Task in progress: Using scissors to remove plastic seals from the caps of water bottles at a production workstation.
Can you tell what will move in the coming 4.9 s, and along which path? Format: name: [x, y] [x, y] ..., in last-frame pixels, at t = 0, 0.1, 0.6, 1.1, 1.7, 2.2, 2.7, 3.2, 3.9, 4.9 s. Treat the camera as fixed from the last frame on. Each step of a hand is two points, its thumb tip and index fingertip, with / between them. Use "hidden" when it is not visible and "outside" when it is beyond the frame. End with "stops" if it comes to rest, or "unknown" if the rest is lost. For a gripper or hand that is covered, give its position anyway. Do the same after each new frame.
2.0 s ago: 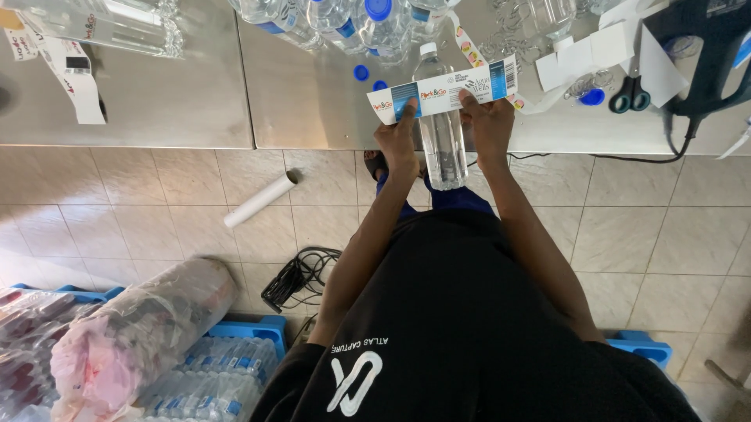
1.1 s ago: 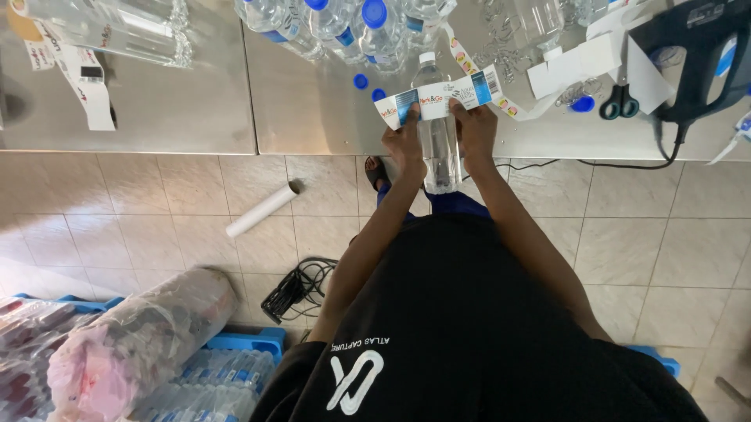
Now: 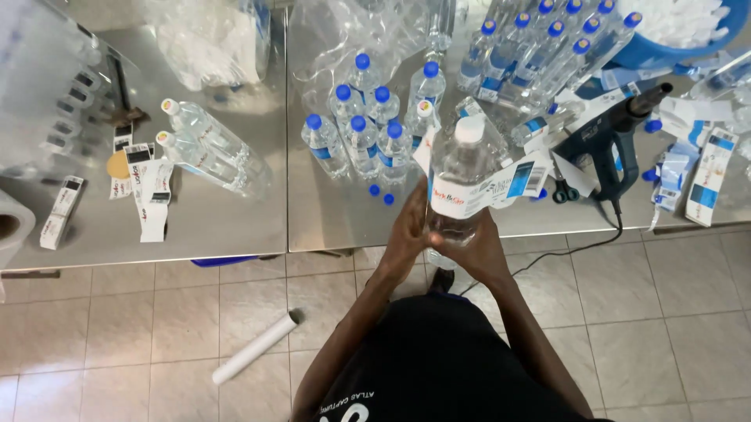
clear water bottle with white cap: [456, 191] [437, 196] [391, 200] [394, 236] [442, 202] [468, 192] [395, 262] [343, 313] [348, 228] [362, 211]
white and blue printed label: [455, 197] [437, 207] [422, 167] [357, 219] [382, 182] [453, 191] [413, 239] [361, 297] hidden hidden
left hand: [448, 240]/[424, 179] [452, 257]/[443, 193] [438, 234]/[409, 186] [398, 198]/[435, 194] [470, 236]/[470, 205] [459, 235]/[393, 169] [410, 297]/[381, 223] [319, 352]/[319, 278] [363, 242]/[345, 204] [445, 195]/[434, 193]
right hand: [424, 240]/[453, 197] [421, 248]/[452, 197] [400, 276]/[425, 208] [417, 316]/[418, 212] [486, 248]/[450, 163] [431, 243]/[437, 202] [397, 249]/[406, 200] [372, 304]/[348, 250] [386, 235]/[388, 204] [464, 187]/[467, 178]

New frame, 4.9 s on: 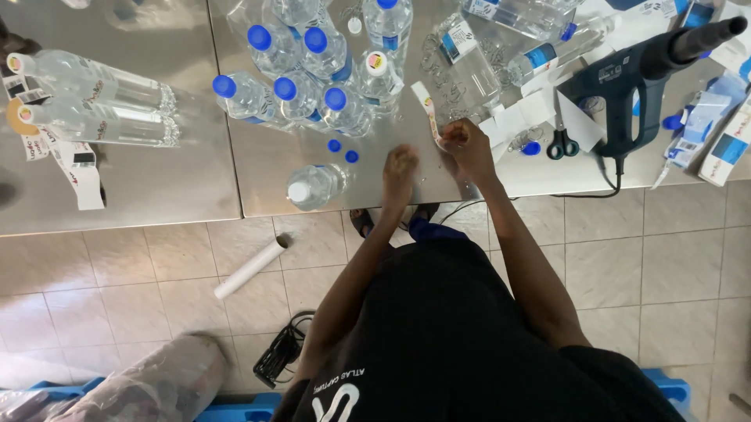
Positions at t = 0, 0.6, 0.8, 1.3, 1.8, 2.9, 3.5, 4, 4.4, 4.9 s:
strip of round stickers: [439, 132] [471, 166] [486, 163] [486, 169] [505, 181] [490, 170] [495, 169] [498, 172] [497, 174] [483, 173]
left hand: [417, 155]/[406, 147] [450, 118]/[456, 119] [464, 125]/[465, 123] [480, 132]/[479, 122] [487, 142]/[493, 133] [486, 128]/[479, 115] [488, 136]/[490, 121] [493, 135]/[493, 123] [492, 134]/[493, 123] [486, 131]/[487, 114]
right hand: [441, 142]/[446, 131] [486, 159]/[486, 141] [479, 152]/[475, 138] [495, 153]/[485, 155] [499, 159]/[488, 164] [498, 154]/[495, 150] [504, 153]/[501, 153] [498, 159]/[501, 152] [498, 159]/[500, 151] [488, 162]/[491, 156]

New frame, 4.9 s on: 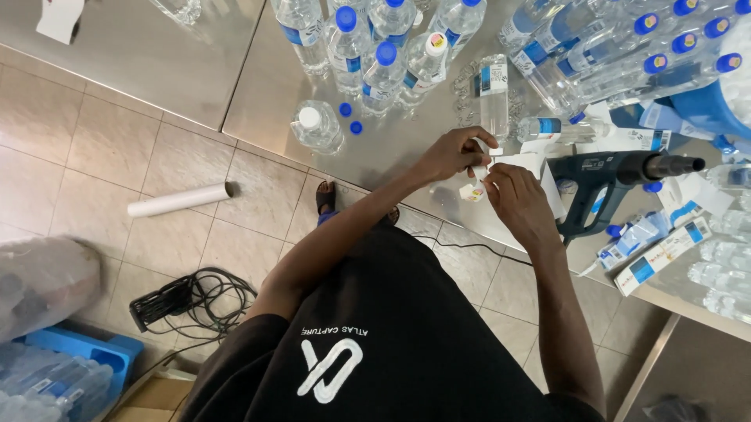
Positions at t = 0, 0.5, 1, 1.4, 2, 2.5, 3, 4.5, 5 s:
clear water bottle with white cap: [318, 127] [318, 127] [318, 127] [307, 127] [301, 127] [295, 123] [293, 118] [158, 35] outside
strip of round stickers: [474, 191] [454, 179] [428, 166] [404, 154] stops
small round sticker: hidden [488, 176] [284, 104] [232, 83] [228, 77] [229, 77] [226, 71] outside outside
left hand: [490, 159]/[496, 146] [471, 136]/[474, 129] [330, 173]/[339, 159] [284, 124]/[279, 100] [291, 113]/[285, 92] [289, 111]/[284, 91] [290, 108]/[283, 95] [197, 61]/[132, 18] outside
right hand: [483, 183]/[488, 179] [498, 180]/[499, 179] [333, 125]/[339, 116] [301, 114]/[306, 112] [297, 111]/[303, 111] [294, 112]/[307, 98] [297, 95]/[302, 103] [282, 173]/[287, 149] [277, 156]/[284, 135]

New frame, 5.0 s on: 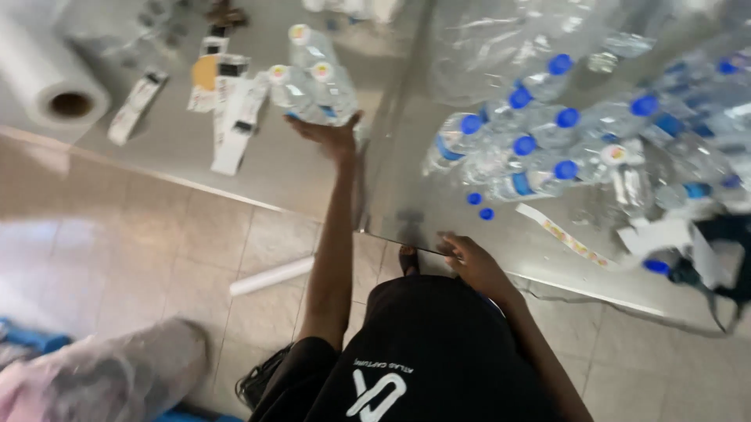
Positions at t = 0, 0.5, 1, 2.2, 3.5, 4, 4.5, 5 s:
clear water bottle with white cap: [332, 94] [332, 69] stops
small round sticker: [322, 71] [309, 29] stops
clear water bottle with stickered white cap: [593, 164] [593, 164] [598, 167] [421, 208] [309, 100] stops
water bottle with blue label: [530, 182] [530, 182] [530, 182] [530, 182] [530, 182] [539, 185] [704, 379] [587, 316]
blue bottle cap: [566, 170] [566, 170] [566, 170] [566, 170] [566, 170] [566, 172] outside hidden
left hand: [358, 108]/[285, 111] [365, 111]/[300, 107] [542, 245]/[548, 210] [431, 229]/[400, 194] [489, 227]/[507, 222] [503, 237]/[502, 212] outside outside
right hand: [446, 254]/[444, 231] [548, 187]/[598, 155] [606, 174]/[628, 164] [474, 268]/[492, 212] [501, 243]/[500, 226] [512, 201]/[550, 172] [677, 387]/[575, 344] [585, 357]/[626, 285]

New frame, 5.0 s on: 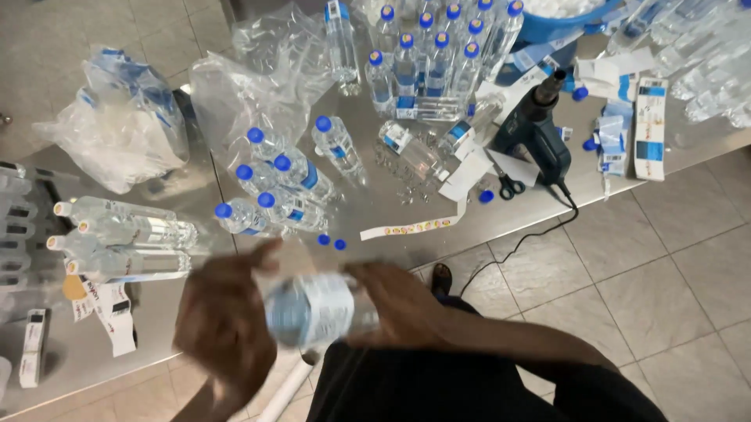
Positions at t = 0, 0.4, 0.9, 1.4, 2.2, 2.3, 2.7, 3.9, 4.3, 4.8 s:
water bottle with blue label: [326, 309] [352, 346] [322, 258] [326, 340] [303, 267] [306, 260] [315, 316] [339, 259] stops
blue bottle cap: hidden hidden hidden [238, 312] hidden hidden hidden [299, 285] [308, 276] [315, 271]
left hand: [258, 295]/[258, 311] [293, 320]/[315, 351] [276, 212]/[293, 248] [293, 294]/[303, 325] [237, 253]/[236, 261] [234, 254]/[231, 256] [279, 298]/[302, 327] [288, 271]/[296, 274] [318, 275]/[310, 262] [322, 271]/[310, 257]
right hand: [349, 340]/[343, 267] [390, 374]/[333, 336] [329, 290]/[330, 227] [357, 370]/[318, 327] [315, 290]/[310, 240] [316, 279]/[311, 234] [334, 359]/[296, 301] [338, 285]/[350, 238] [338, 283]/[351, 237] [448, 212]/[451, 198]

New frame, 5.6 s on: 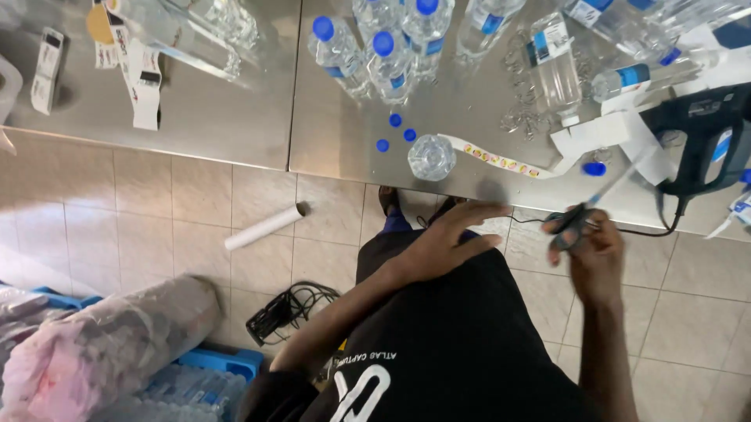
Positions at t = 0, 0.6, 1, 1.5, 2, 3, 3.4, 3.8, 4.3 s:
dark-handled scissors: [587, 207] [495, 236] [484, 237] [503, 208] [507, 194] [509, 196] [497, 191] [506, 186] [499, 191]
left hand: [490, 237]/[502, 213] [426, 173]/[418, 150] [426, 169]/[424, 147] [426, 172]/[426, 151] [424, 172]/[425, 149] [431, 174]/[438, 149] stops
right hand: [565, 233]/[574, 222] [498, 275]/[478, 251] [484, 267]/[473, 247] [520, 240]/[516, 203] [534, 226]/[519, 190] [532, 224]/[524, 189] [521, 216]/[531, 207] [526, 212]/[531, 187] [520, 217]/[524, 198]

